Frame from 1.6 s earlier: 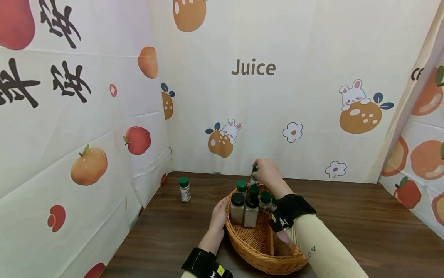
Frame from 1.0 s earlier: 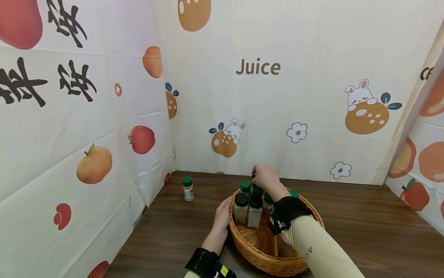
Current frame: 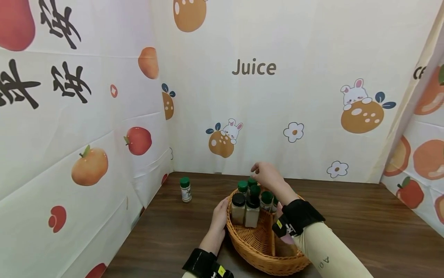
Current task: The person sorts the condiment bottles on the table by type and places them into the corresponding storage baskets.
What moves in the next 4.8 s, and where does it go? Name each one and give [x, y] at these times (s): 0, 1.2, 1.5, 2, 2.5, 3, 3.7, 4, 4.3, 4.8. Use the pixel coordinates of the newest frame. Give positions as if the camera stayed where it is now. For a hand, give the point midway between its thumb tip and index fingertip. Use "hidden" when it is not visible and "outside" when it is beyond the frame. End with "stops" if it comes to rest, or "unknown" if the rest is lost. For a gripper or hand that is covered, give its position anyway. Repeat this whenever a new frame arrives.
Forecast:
right hand: [251, 176] [247, 178] [248, 181] [247, 183] [248, 182] [247, 183] [239, 186] [235, 187] [229, 187] [220, 186]

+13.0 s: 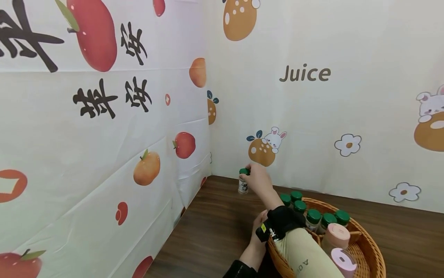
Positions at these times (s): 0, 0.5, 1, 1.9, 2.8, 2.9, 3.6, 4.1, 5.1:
green-capped spice bottle: [243, 181] [261, 176] [275, 175] [298, 177] [314, 185] [314, 186] [310, 195] [310, 204] [312, 204]
right hand: [243, 174] [261, 168] [276, 167] [300, 169] [315, 177] [315, 179] [310, 191] [309, 204] [335, 204]

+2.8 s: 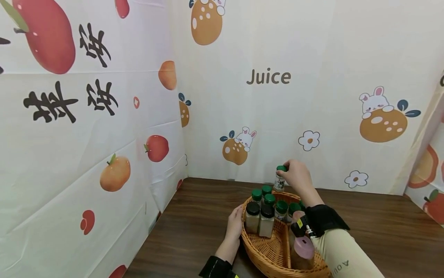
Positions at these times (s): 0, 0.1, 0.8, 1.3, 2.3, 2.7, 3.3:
green-capped spice bottle: [280, 178] [281, 180] [277, 188] [277, 196] stops
right hand: [281, 172] [281, 173] [278, 184] [277, 197] [297, 194] [328, 202] unknown

